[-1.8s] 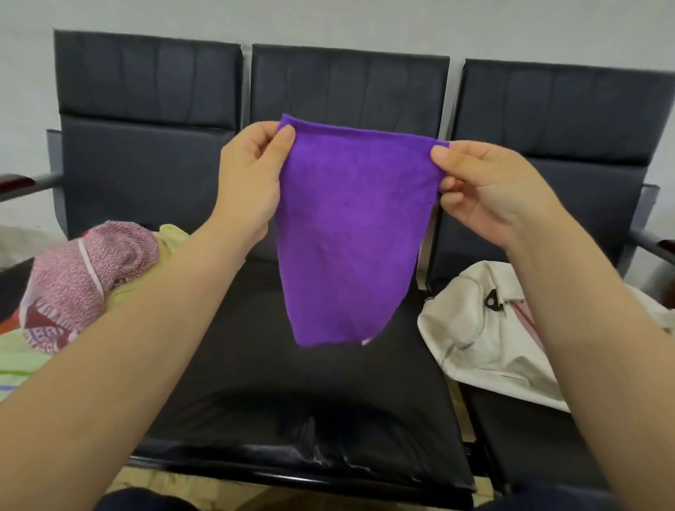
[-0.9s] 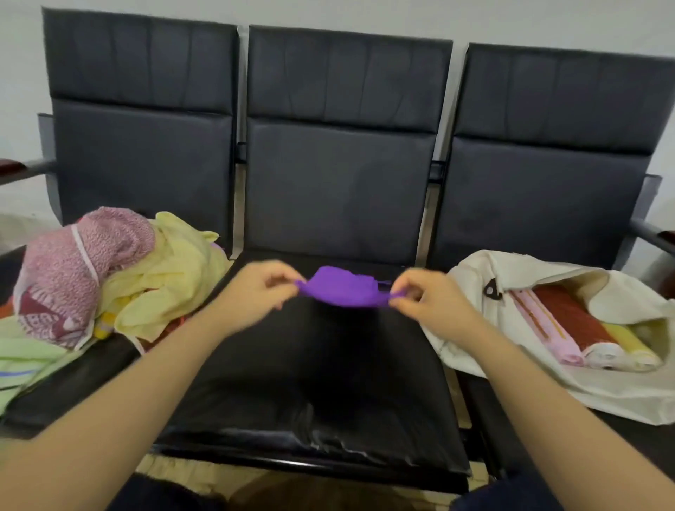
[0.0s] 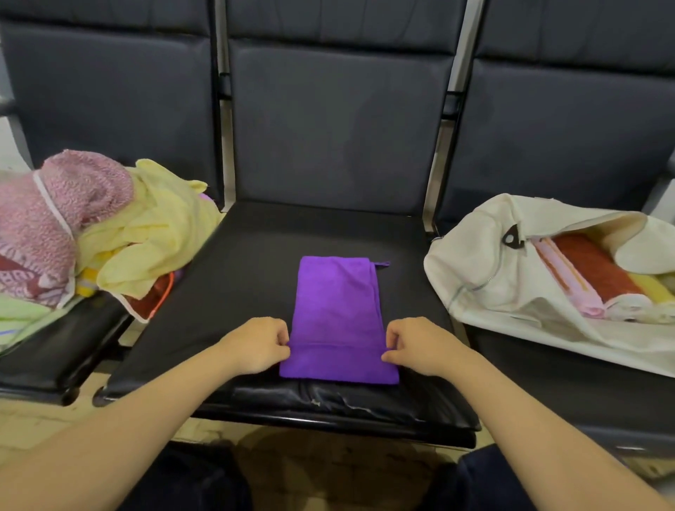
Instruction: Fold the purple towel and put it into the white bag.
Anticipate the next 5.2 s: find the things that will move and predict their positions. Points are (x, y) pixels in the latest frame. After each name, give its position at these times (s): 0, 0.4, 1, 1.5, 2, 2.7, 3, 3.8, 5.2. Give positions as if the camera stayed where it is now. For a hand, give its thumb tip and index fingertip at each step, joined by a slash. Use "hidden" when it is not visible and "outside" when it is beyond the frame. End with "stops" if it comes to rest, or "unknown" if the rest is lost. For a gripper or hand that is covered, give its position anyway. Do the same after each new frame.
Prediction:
purple towel: (337, 319) (339, 318) (336, 331) (335, 325) (333, 339) (335, 354) (334, 353) (337, 339) (643, 276)
white zip bag: (559, 287) (559, 287) (559, 287) (559, 287) (559, 287) (559, 287) (559, 287) (559, 287) (588, 297)
left hand: (284, 349)/(284, 349) (300, 366)/(303, 353) (292, 346)/(289, 337) (297, 345)/(302, 341) (297, 343)/(290, 330) (302, 339)/(302, 345) (304, 343)/(303, 344) (326, 357)/(319, 312) (578, 231)/(576, 219)
right hand: (382, 356)/(390, 351) (372, 377)/(366, 359) (369, 352)/(382, 342) (374, 352)/(367, 347) (364, 341)/(373, 332) (366, 335)/(359, 339) (357, 339)/(361, 337) (354, 331)/(358, 338) (592, 257)/(568, 238)

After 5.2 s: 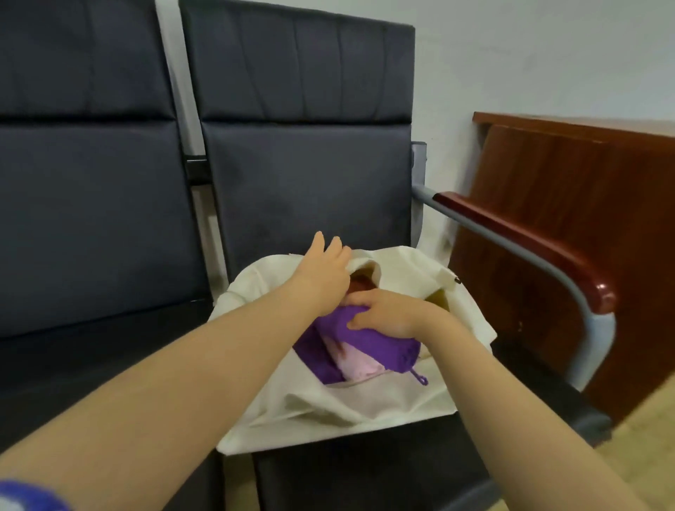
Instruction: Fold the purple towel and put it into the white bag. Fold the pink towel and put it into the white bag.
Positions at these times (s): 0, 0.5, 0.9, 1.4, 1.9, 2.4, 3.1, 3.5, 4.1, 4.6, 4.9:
purple towel: (374, 339) (433, 320) (421, 295) (423, 303) (435, 318) stops
pink towel with leaf pattern: outside outside outside outside outside outside outside hidden outside (39, 501) (57, 495)
white zip bag: (353, 363) (342, 336) (340, 327) (335, 322) hidden hidden hidden hidden hidden hidden hidden
left hand: (337, 286)/(337, 271) (310, 232)/(321, 215) (319, 250)/(335, 230) (325, 255)/(338, 236) (279, 304)/(302, 271) outside outside unknown
right hand: (346, 318)/(327, 299) (420, 296)/(413, 283) (414, 288)/(417, 270) (429, 305)/(429, 290) (302, 288)/(304, 287) outside outside unknown

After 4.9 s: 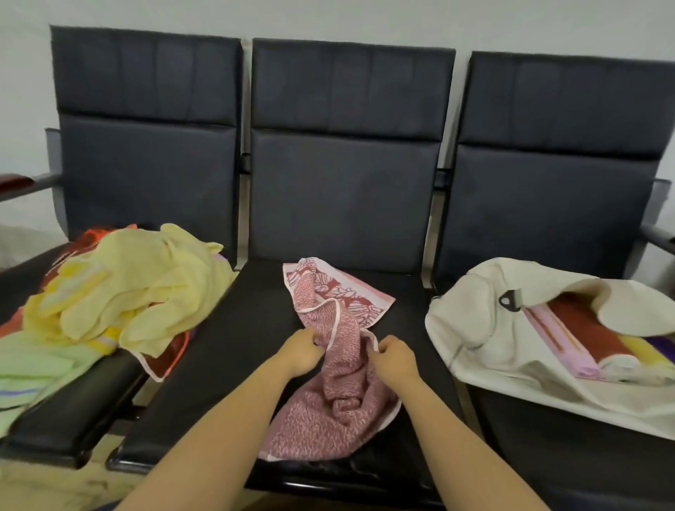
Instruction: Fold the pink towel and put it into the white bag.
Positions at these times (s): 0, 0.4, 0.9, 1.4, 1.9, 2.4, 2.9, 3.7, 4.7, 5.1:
pink towel with leaf pattern: (337, 363) (355, 354) (356, 205) (362, 242) (359, 212) (352, 298) (357, 197) (343, 258) (339, 269) (345, 264)
left hand: (323, 351)/(321, 344) (337, 279)/(338, 287) (249, 113)/(232, 120) (236, 115)/(239, 99) (223, 105)/(224, 104) (309, 158)/(315, 153) (336, 138)/(360, 106) (323, 155)/(296, 143) (298, 143)/(296, 143) (297, 254)/(291, 247)
right hand: (368, 344)/(377, 356) (408, 296)/(404, 291) (503, 106)/(498, 99) (504, 122)/(510, 96) (516, 125)/(505, 142) (409, 140)/(416, 152) (386, 94)/(378, 82) (408, 157)/(419, 150) (402, 146)/(400, 150) (398, 243)/(396, 244)

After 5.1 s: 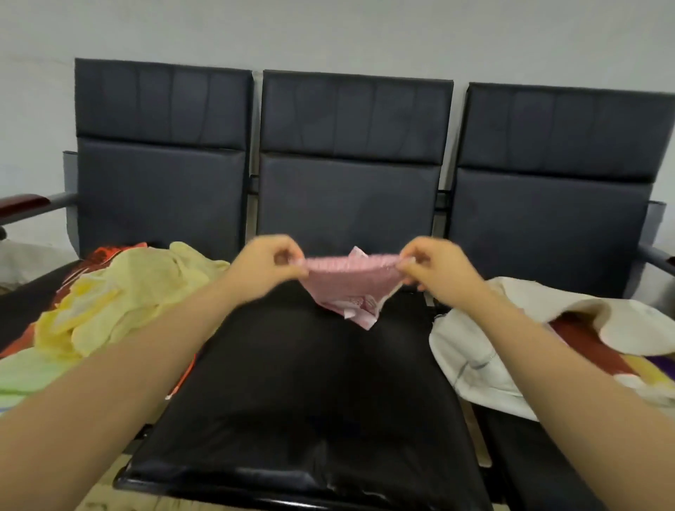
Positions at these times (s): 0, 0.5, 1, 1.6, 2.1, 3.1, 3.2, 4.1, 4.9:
pink towel with leaf pattern: (353, 284) (343, 417) (335, 420) (338, 413) (340, 409) (335, 413) (335, 411) (339, 410) (340, 382)
left hand: (306, 273)/(300, 267) (275, 488)/(305, 461) (316, 344)/(315, 322) (331, 322)/(329, 318) (372, 319)/(361, 306) (319, 315)/(313, 317) (335, 317)/(330, 320) (355, 382)/(341, 341) (301, 415)/(295, 421)
right hand: (402, 264)/(401, 264) (410, 485)/(400, 477) (387, 479)/(393, 470) (380, 470)/(376, 465) (380, 471)/(389, 461) (384, 470)/(386, 458) (383, 470)/(387, 460) (386, 471)/(393, 461) (385, 421)/(388, 419)

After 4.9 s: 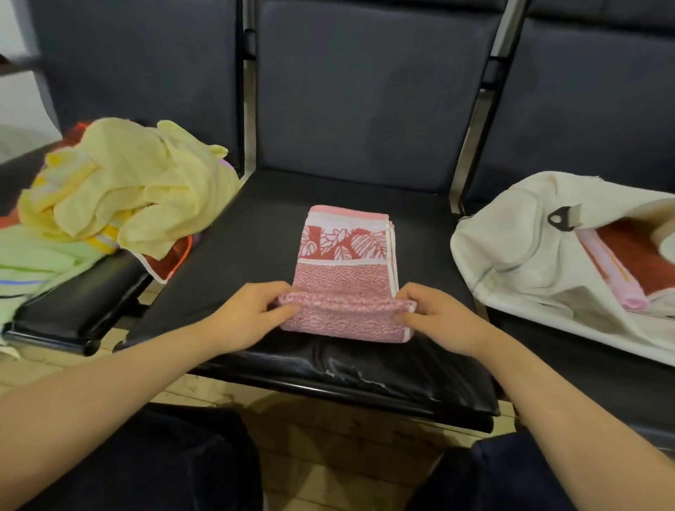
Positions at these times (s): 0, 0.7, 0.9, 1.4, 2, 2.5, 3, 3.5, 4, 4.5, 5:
pink towel with leaf pattern: (346, 276) (346, 276) (347, 271) (346, 284) (348, 291) (352, 303) (352, 311) (352, 305) (351, 292) (352, 279) (340, 267)
left hand: (301, 306)/(295, 312) (321, 332)/(319, 311) (301, 310)/(308, 298) (305, 297)/(296, 288) (308, 292)/(308, 287) (325, 307)/(320, 293) (321, 286)/(310, 297) (329, 314)/(322, 281) (319, 277)/(317, 277) (316, 272)/(309, 256) (271, 209)/(319, 227)
right hand: (392, 318)/(396, 316) (375, 340)/(376, 323) (388, 321)/(378, 308) (385, 309)/(393, 302) (387, 304)/(384, 298) (387, 305)/(385, 305) (395, 302)/(396, 297) (373, 329)/(378, 281) (390, 290)/(392, 248) (399, 265)/(396, 268) (365, 294)/(366, 287)

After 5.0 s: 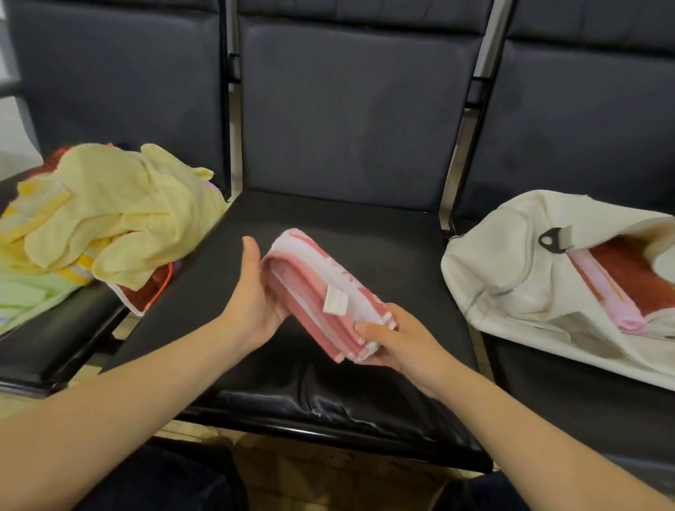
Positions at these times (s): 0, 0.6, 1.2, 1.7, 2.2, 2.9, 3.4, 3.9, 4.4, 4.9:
pink towel with leaf pattern: (325, 296) (360, 306) (550, 254) outside (630, 294) (598, 266) (521, 256) (504, 251) (528, 252) (541, 264)
white zip bag: (566, 287) (566, 287) (566, 287) (558, 312) (560, 306) (591, 302) (613, 295) (644, 293) (662, 289) outside
left hand: (251, 238)/(304, 254) (334, 228)/(343, 250) (537, 162)/(514, 179) (586, 251)/(564, 252) (562, 238)/(550, 251) (544, 253)/(558, 207) (540, 255)/(566, 200) (547, 258)/(557, 202) (524, 264)/(552, 202) (543, 267)/(551, 219)
right hand: (352, 325)/(354, 316) (361, 303)/(361, 288) (543, 249)/(552, 229) outside/(656, 247) (613, 271)/(593, 254) (597, 255)/(585, 234) (509, 240)/(506, 220) (505, 263)/(493, 233) (465, 256)/(483, 223) (540, 240)/(527, 245)

